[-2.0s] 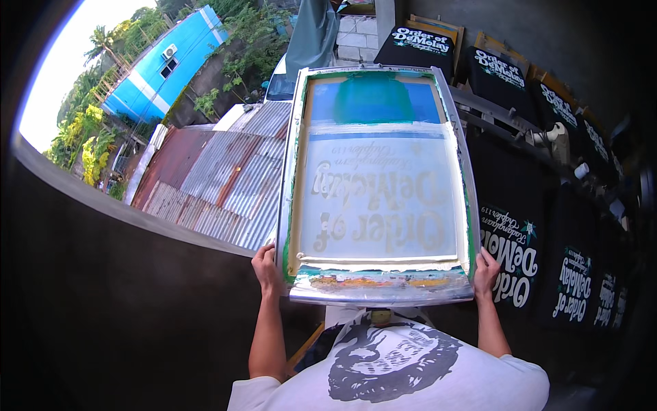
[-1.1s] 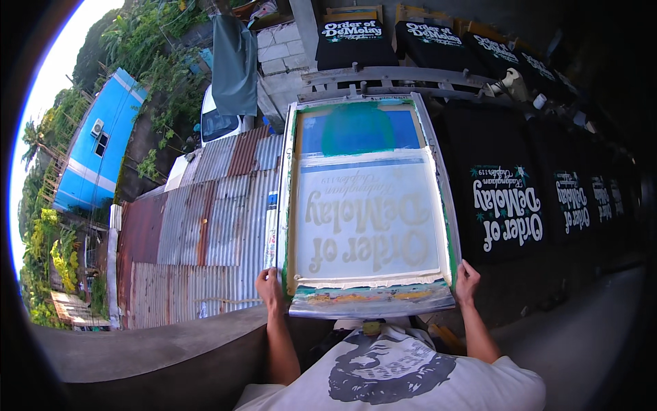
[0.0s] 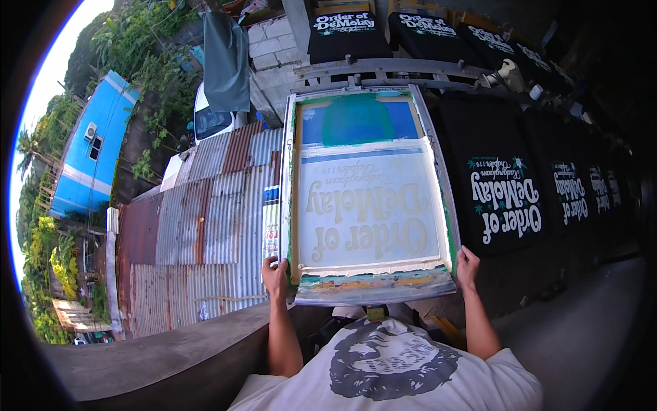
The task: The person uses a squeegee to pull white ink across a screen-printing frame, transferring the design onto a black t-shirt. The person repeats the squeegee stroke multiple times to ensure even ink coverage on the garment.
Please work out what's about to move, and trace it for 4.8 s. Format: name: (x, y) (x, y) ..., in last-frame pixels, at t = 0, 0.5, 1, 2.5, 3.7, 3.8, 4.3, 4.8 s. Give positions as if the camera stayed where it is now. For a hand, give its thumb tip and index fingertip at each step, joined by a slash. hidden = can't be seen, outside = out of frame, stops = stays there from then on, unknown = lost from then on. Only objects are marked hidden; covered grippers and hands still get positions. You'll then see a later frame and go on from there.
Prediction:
ink-stained metal squeegee: (375, 290) (372, 286) (368, 290) (359, 146) (366, 273) (365, 279) (362, 227) (359, 151)
left hand: (284, 260)/(277, 257) (284, 257)/(275, 254) (307, 313)/(310, 291) (299, 150)/(301, 150) (302, 279)/(306, 270) (303, 286)/(305, 276) (304, 230)/(305, 226) (299, 160)/(301, 156)
right hand: (460, 250)/(462, 244) (455, 248)/(457, 243) (432, 293)/(425, 278) (420, 145)/(415, 144) (434, 267)/(428, 259) (434, 271)/(428, 264) (424, 223)/(419, 216) (421, 149)/(414, 147)

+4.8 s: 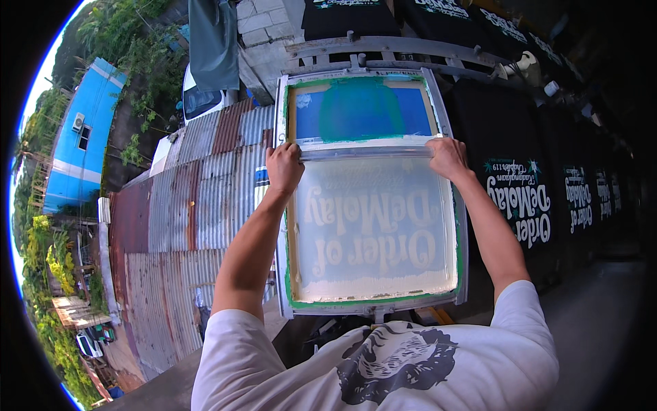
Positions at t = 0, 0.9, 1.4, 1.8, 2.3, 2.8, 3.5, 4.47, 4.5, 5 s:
aluminum screen-printing frame: (370, 185) (370, 185) (370, 185) (370, 185) (368, 185) (369, 185) (457, 159) (506, 182) (506, 180) (505, 174)
ink-stained metal squeegee: (365, 151) (374, 286) (373, 292) (373, 305) (376, 298) (376, 304) (459, 291) (511, 277) (511, 275) (511, 270)
left hand: (293, 160)/(296, 156) (305, 290)/(305, 287) (302, 295)/(303, 291) (297, 314)/(305, 305) (279, 262)/(277, 271) (279, 266)/(280, 278) (356, 249)/(355, 268) (453, 256)/(444, 266) (453, 255)/(444, 265) (456, 249)/(448, 262)
right hand: (437, 151)/(428, 147) (440, 278)/(436, 271) (444, 287)/(441, 282) (441, 299)/(437, 291) (465, 254)/(468, 246) (466, 254)/(466, 248) (528, 244)/(526, 238) (552, 239)/(550, 233) (552, 238)/(550, 232) (551, 233)/(548, 227)

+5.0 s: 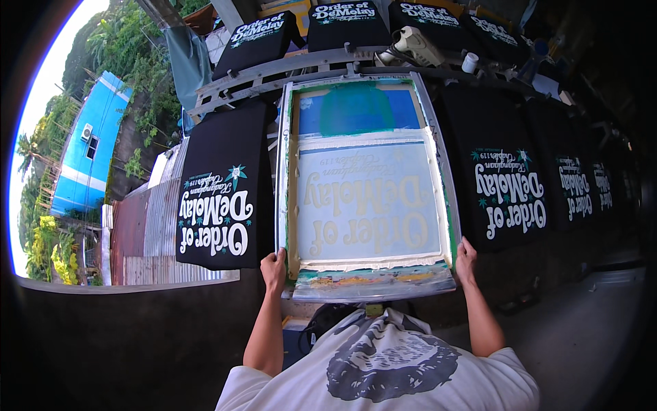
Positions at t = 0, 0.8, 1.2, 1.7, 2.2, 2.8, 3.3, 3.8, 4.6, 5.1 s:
ink-stained metal squeegee: (373, 284) (371, 285) (366, 230) (361, 147) (361, 156) (369, 268) (357, 142) (353, 179) (364, 142) (365, 185)
left hand: (282, 248)/(281, 262) (303, 301)/(309, 280) (302, 239)/(307, 228) (299, 157)/(302, 152) (298, 167)/(299, 163) (303, 277)/(302, 270) (294, 149)/(296, 143) (296, 210)/(295, 205) (302, 154)/(305, 148) (300, 193)/(300, 190)
right hand: (461, 243)/(462, 236) (438, 280)/(435, 270) (433, 222)/(429, 216) (426, 146)/(423, 145) (430, 155)/(424, 154) (440, 259)/(438, 257) (423, 141)/(418, 139) (414, 152)/(408, 152) (431, 141)/(425, 138) (433, 182)/(426, 178)

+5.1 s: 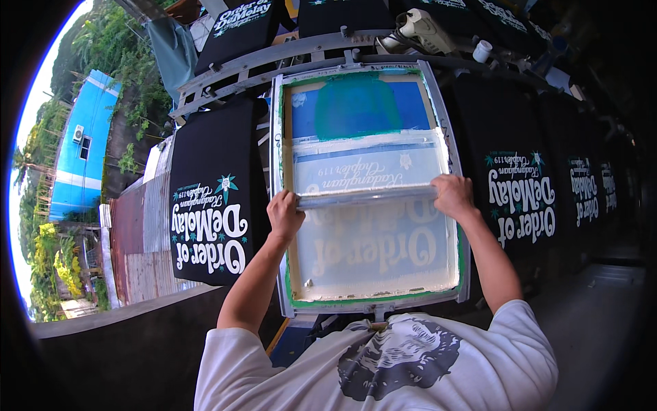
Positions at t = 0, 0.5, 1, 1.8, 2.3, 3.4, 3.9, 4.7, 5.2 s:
aluminum screen-printing frame: (368, 179) (368, 179) (368, 179) (370, 181) (370, 180) (509, 179) (522, 183) (515, 172) (517, 173)
ink-stained metal squeegee: (366, 196) (374, 297) (374, 292) (377, 291) (379, 295) (501, 288) (519, 275) (515, 268) (523, 268)
left hand: (295, 205)/(294, 203) (307, 306)/(310, 298) (302, 302)/(305, 292) (280, 260)/(283, 269) (275, 261)/(279, 276) (423, 258)/(423, 274) (457, 258)/(447, 265) (454, 247)/(445, 265) (458, 264)/(451, 261)
right hand: (442, 193)/(435, 188) (444, 287)/(440, 282) (450, 286)/(446, 281) (466, 251)/(468, 247) (472, 251)/(465, 256) (558, 248)/(552, 252) (565, 237)/(560, 242) (560, 230)/(557, 237) (566, 242)/(567, 234)

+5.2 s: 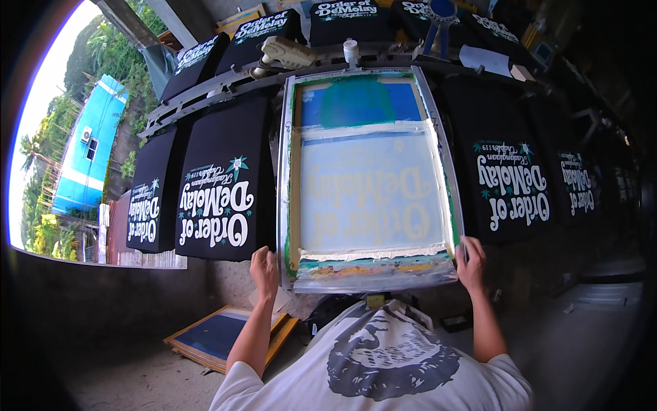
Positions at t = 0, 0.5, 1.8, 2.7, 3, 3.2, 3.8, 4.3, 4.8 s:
ink-stained metal squeegee: (374, 275) (370, 269) (363, 159) (364, 147) (363, 132) (366, 151) (369, 259) (365, 134) (369, 205)
left hand: (269, 251)/(268, 248) (306, 280)/(308, 264) (297, 166)/(297, 161) (295, 153)/(296, 148) (301, 138)/(302, 132) (301, 163)/(300, 157) (302, 265)/(300, 256) (304, 142)/(304, 136) (303, 212)/(300, 206)
right hand: (456, 251)/(461, 240) (441, 264)/(437, 254) (432, 156)/(428, 154) (433, 145)/(427, 144) (428, 128)/(424, 127) (432, 147)/(426, 145) (444, 247)/(441, 246) (432, 133)/(424, 129) (441, 198)/(436, 195)

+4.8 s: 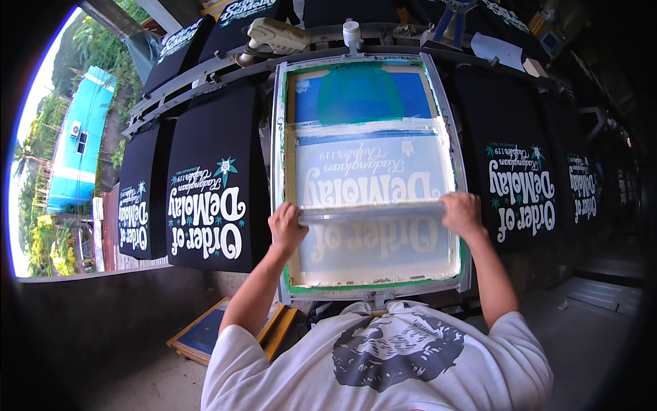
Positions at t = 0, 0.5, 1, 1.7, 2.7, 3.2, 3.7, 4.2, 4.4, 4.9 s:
aluminum screen-printing frame: (368, 171) (368, 171) (368, 171) (370, 170) (419, 169) (517, 175) (522, 174) (520, 169) (517, 168) (536, 178)
ink-stained metal squeegee: (372, 213) (373, 283) (374, 285) (377, 280) (418, 298) (509, 276) (513, 263) (510, 262) (507, 261) (534, 260)
left hand: (299, 220)/(297, 216) (306, 294)/(306, 286) (303, 293)/(305, 286) (277, 247)/(283, 263) (307, 257)/(313, 273) (435, 252)/(434, 266) (457, 244)/(448, 254) (452, 239)/(443, 256) (453, 237)/(444, 255) (483, 283)/(488, 265)
right hand: (449, 208)/(444, 205) (447, 277)/(443, 270) (451, 279)/(446, 273) (468, 239)/(463, 243) (505, 248)/(496, 256) (561, 236)/(555, 248) (560, 229)/(552, 236) (556, 224)/(552, 235) (551, 226)/(546, 231) (564, 252)/(566, 242)

